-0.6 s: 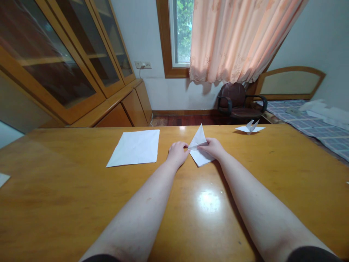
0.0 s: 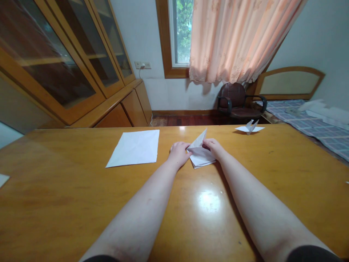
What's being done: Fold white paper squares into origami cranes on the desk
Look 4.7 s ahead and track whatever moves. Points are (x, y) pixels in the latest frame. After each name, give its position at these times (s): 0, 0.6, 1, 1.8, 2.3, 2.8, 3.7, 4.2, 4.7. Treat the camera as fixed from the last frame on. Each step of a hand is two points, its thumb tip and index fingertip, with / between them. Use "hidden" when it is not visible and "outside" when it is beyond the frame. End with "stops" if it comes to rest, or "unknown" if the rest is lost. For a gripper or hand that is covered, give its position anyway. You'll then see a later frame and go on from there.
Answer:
partly folded white origami paper: (200, 151) (198, 150) (199, 149) (198, 148) (194, 147) (193, 147) (194, 146) (192, 148) (191, 148)
left hand: (192, 152)/(193, 147) (189, 150)/(187, 148) (189, 149)/(187, 149) (186, 149)/(186, 149) (184, 148)/(182, 143) (184, 149)/(188, 141) (189, 152)/(188, 143) (192, 154)/(189, 142) (189, 151)/(183, 141)
right hand: (202, 140)/(201, 149) (196, 154)/(195, 149) (197, 154)/(198, 150) (201, 151)/(199, 147) (200, 153)/(197, 150) (197, 150)/(192, 152) (207, 136)/(203, 136) (194, 151)/(193, 140) (193, 151)/(192, 141)

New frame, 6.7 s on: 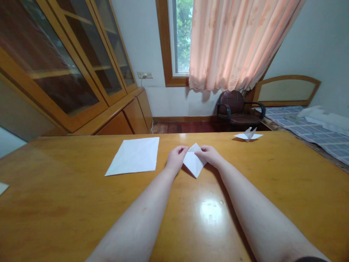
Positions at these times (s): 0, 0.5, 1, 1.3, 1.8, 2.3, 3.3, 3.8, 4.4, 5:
partly folded white origami paper: (195, 160) (198, 155) (197, 156) (196, 161) (197, 159) (192, 153) (196, 154) (199, 149) stops
left hand: (189, 149)/(190, 149) (191, 149)/(195, 150) (190, 151)/(189, 147) (194, 156)/(194, 150) (185, 145)/(196, 149) (187, 147)/(191, 147) (193, 154)/(188, 145) (200, 163)/(189, 139) (189, 154)/(184, 143) (190, 153)/(186, 146)
right hand: (195, 153)/(195, 154) (199, 147)/(198, 149) (199, 147)/(197, 148) (199, 151)/(196, 151) (198, 148)/(198, 151) (198, 149)/(198, 145) (198, 149)/(198, 146) (202, 144)/(200, 144) (200, 146)/(195, 146) (202, 144)/(197, 144)

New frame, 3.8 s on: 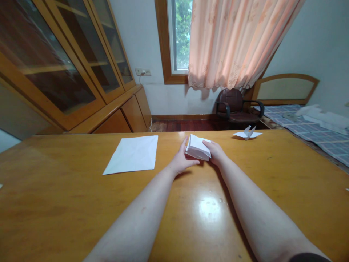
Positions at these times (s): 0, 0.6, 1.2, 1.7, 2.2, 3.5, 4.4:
partly folded white origami paper: (198, 147) (194, 147) (196, 148) (196, 149) (195, 147) (190, 148) (188, 147)
left hand: (199, 161)/(188, 137) (188, 152)/(183, 141) (190, 151)/(185, 144) (190, 151)/(191, 148) (184, 148)/(187, 147) (189, 150)/(186, 148) (182, 152)/(179, 140)
right hand: (201, 142)/(199, 142) (199, 144)/(194, 144) (201, 142)/(196, 142) (200, 144)/(195, 144) (198, 146)/(195, 145) (194, 157)/(194, 156) (198, 149)/(196, 137)

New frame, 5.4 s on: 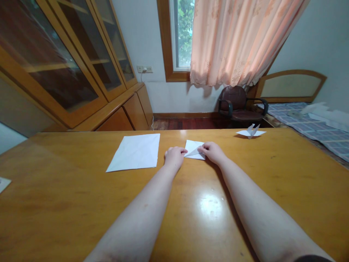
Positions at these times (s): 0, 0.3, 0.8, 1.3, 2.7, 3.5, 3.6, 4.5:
partly folded white origami paper: (195, 150) (197, 150) (197, 150) (197, 149) (196, 148) (200, 156) stops
left hand: (184, 153)/(187, 152) (187, 154)/(190, 154) (190, 155)/(191, 155) (200, 165)/(203, 157) (200, 164)/(195, 151) (202, 166)/(204, 166) (202, 167)/(204, 164) (188, 154)/(194, 150)
right hand: (199, 149)/(201, 153) (200, 147)/(203, 152) (201, 148)/(203, 151) (201, 149)/(203, 151) (203, 148)/(203, 143) (203, 149)/(203, 149) stops

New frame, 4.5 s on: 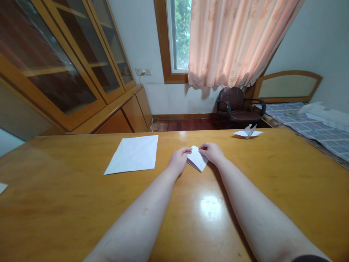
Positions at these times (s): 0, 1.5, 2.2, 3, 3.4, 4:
left hand: (186, 155)/(192, 151) (191, 157)/(191, 154) (191, 158)/(193, 156) (204, 173)/(196, 152) (204, 173)/(196, 152) (199, 167)/(189, 151)
right hand: (200, 151)/(199, 150) (193, 157)/(193, 155) (194, 160)/(192, 153) stops

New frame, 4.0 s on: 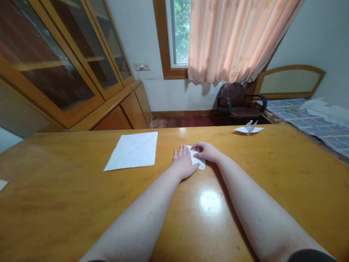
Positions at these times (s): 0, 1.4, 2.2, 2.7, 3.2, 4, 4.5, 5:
partly folded white origami paper: (197, 159) (195, 158) (196, 158) (196, 154) (192, 147) (193, 151) stops
left hand: (199, 164)/(189, 148) (189, 154)/(187, 146) (190, 151)/(188, 141) (197, 153)/(197, 150) (189, 147)/(177, 135) (187, 154)/(184, 138) (190, 155)/(194, 153) (193, 162)/(197, 151)
right hand: (194, 157)/(191, 150) (194, 158)/(191, 150) (194, 156)/(196, 151) (198, 144)/(199, 153) (196, 144)/(195, 148) (198, 147)/(202, 148) stops

